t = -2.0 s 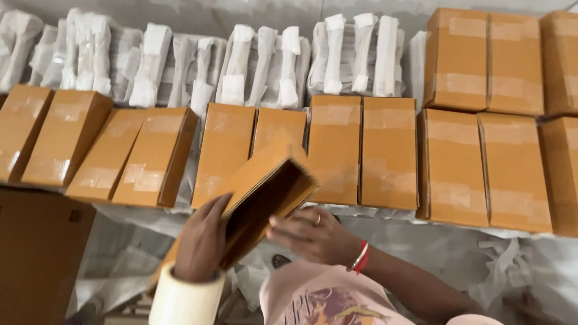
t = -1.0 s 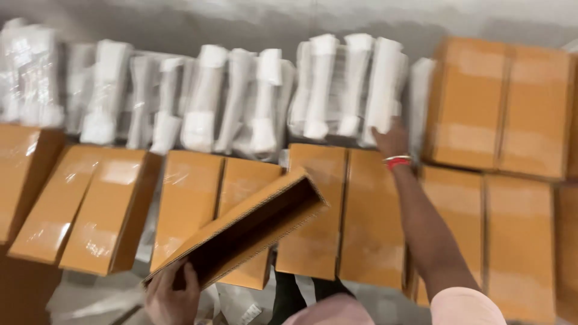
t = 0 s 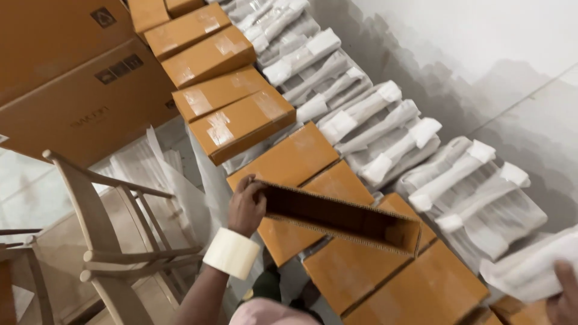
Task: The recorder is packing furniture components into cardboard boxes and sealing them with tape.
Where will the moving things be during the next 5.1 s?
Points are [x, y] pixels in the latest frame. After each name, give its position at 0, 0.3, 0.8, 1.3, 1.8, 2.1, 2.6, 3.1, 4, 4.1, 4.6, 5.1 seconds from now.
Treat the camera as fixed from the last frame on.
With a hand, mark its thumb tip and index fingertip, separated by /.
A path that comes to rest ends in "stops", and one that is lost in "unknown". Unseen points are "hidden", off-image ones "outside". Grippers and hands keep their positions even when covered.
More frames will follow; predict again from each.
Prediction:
narrow brown cardboard box: [336, 219] [325, 213] [318, 212] [312, 209] [314, 202] [320, 206] [389, 268] [379, 273] [380, 278] [378, 273] [380, 276] [375, 272]
roll of clear tape: [231, 253] [223, 253] [212, 259] [207, 248] [212, 242] [215, 241] [268, 241] [257, 258] [267, 222] [269, 217] [266, 223] [265, 224]
thick foam-wrapped furniture part: [480, 240] [463, 231] [332, 219] [320, 210] [319, 209] [315, 196] [372, 251] [358, 245] [392, 279] [373, 257] [397, 277] [389, 272]
left hand: [262, 194]/[262, 185] [260, 199]/[262, 182] [252, 211]/[262, 187] [253, 207]/[261, 184] [257, 199]/[263, 180] [260, 196]/[265, 178] [330, 220]/[336, 199] [324, 227]/[314, 196] [329, 262]/[333, 241] [341, 242]/[338, 235] [327, 255]/[327, 224] [326, 255]/[331, 221]

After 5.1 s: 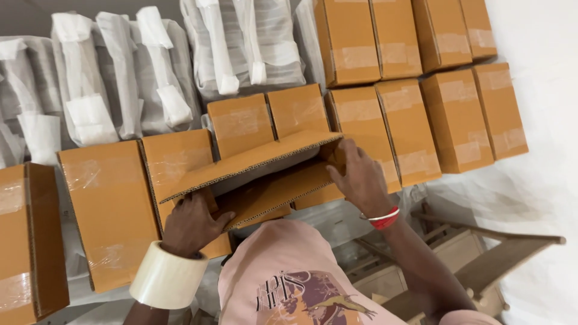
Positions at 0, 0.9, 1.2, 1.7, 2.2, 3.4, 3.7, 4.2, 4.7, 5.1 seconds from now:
narrow brown cardboard box: [264, 178] [262, 178] [260, 173] [262, 161] [264, 160] [260, 163] [263, 164] [267, 159] [267, 151] [264, 149]
roll of clear tape: [168, 276] [183, 282] [207, 256] [206, 223] [185, 243] [187, 241] [193, 242] [202, 230] [209, 224] [211, 224]
left hand: [232, 215]/[201, 194] [256, 210]/[227, 192] [269, 193]/[242, 190] [261, 173]/[242, 163] [235, 194]/[240, 166] [232, 202]/[241, 186] [258, 198]/[243, 165] [260, 182]/[240, 143] [262, 177]/[242, 141] [263, 175]/[241, 140]
right hand: [328, 168]/[342, 144] [322, 154]/[314, 131] [320, 149]/[314, 130] [328, 145]/[321, 121] [321, 134]/[336, 113] [259, 190]/[248, 151] [256, 191]/[252, 147] [368, 100]/[357, 124] [418, 73]/[402, 100] [323, 101]/[318, 119]

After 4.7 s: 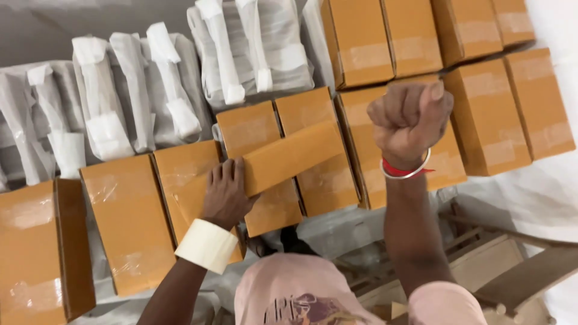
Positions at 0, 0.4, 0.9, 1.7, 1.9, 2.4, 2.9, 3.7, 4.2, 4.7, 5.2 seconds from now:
narrow brown cardboard box: [266, 168] [261, 168] [262, 177] [260, 168] [264, 165] [260, 170] [260, 170] [268, 170] [252, 181] [257, 175] [258, 174]
roll of clear tape: [207, 246] [209, 245] [239, 137] [297, 116] [300, 127] [330, 169] [326, 169] [326, 167] [321, 166] [332, 193] [315, 179]
left hand: [261, 195]/[238, 161] [261, 193]/[237, 160] [274, 92]/[276, 89] [282, 97]/[276, 103] [286, 103]/[285, 109] [283, 99]/[279, 105] [294, 124]/[279, 119] [310, 123]/[300, 131] [298, 189]/[280, 135] [297, 176]/[279, 137] [315, 183]/[308, 133]
right hand: [409, 88]/[397, 115] [317, 117]/[314, 135] [288, 158]/[297, 119] [291, 144]/[315, 113] [302, 140]/[309, 111] [326, 172]/[329, 150] [323, 165]/[329, 149] [322, 162]/[328, 145] [319, 164]/[325, 148] [331, 187]/[324, 185] [306, 165]/[304, 163]

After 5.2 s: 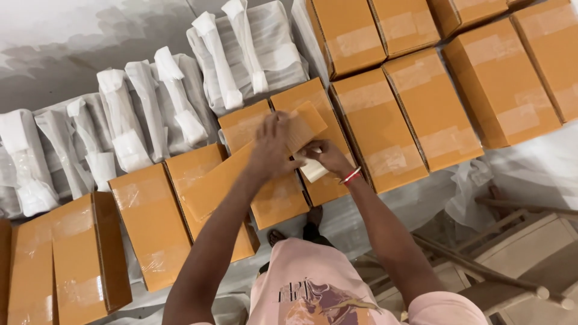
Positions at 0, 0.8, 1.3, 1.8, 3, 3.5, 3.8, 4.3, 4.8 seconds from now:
narrow brown cardboard box: [253, 162] [248, 157] [251, 155] [251, 147] [255, 146] [257, 148] [257, 148] [258, 150] [250, 154]
roll of clear tape: [313, 165] [328, 183] [329, 216] [302, 143] [281, 181] [242, 209] [237, 233] [218, 218] [231, 214]
left hand: [306, 165]/[291, 117] [322, 156]/[320, 156] [311, 149]/[319, 130] [290, 104]/[278, 100] [283, 98]/[270, 108] [229, 186]/[226, 185] [187, 156]/[183, 160] [214, 167]/[206, 164] [205, 169]/[223, 161]
right hand: [303, 152]/[302, 151] [324, 165]/[322, 164] [324, 202]/[320, 201] [312, 136]/[312, 124] [282, 176]/[275, 166] [238, 219]/[236, 171] [234, 245]/[233, 216] [215, 216]/[216, 202] [230, 211]/[232, 200]

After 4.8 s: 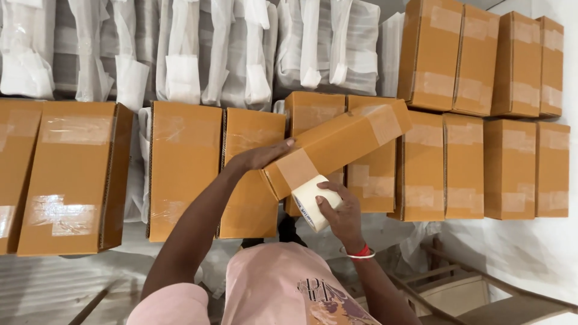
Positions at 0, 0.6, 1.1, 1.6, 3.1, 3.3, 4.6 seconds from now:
narrow brown cardboard box: [332, 147] [344, 143] [399, 145] [400, 141] [383, 136] [381, 131] [390, 117]
roll of clear tape: [316, 201] [317, 204] [371, 189] [344, 184] [332, 235] [339, 242] [307, 168]
left hand: [291, 143]/[292, 140] [292, 206]/[282, 152] [333, 178]/[333, 137] [334, 175]/[337, 129] [340, 176]/[337, 175] [334, 168]/[336, 161] [383, 93]/[350, 96]
right hand: [318, 198]/[320, 188] [322, 198]/[319, 183] [372, 185]/[366, 177] [344, 180]/[338, 179] [336, 217]/[332, 215] [342, 223]/[334, 223] [324, 158]/[324, 152]

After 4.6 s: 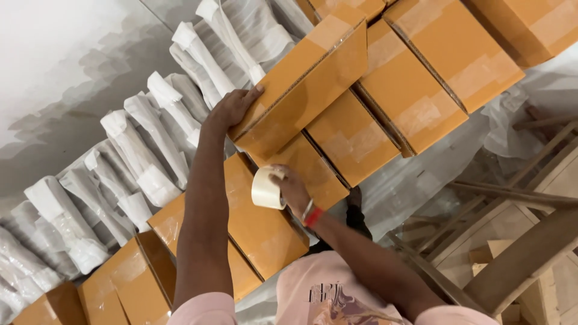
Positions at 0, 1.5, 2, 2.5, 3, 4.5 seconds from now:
narrow brown cardboard box: [303, 86] [332, 121] [353, 138] [356, 128] [356, 128] [345, 132]
roll of clear tape: [269, 188] [348, 196] [389, 188] [339, 141] [280, 200] [286, 213]
slim foam-wrapped furniture part: [232, 41] [232, 41] [232, 41] [232, 41] [232, 41] [214, 48]
left hand: [262, 84]/[254, 102] [293, 137]/[286, 126] [322, 177]/[307, 155] [320, 146]/[317, 146] [267, 155]/[261, 147] [295, 155]/[271, 159]
right hand: [275, 171]/[276, 161] [366, 182]/[357, 178] [392, 168]/[389, 166] [340, 162]/[351, 103] [295, 181]/[275, 165] [220, 82]/[230, 73]

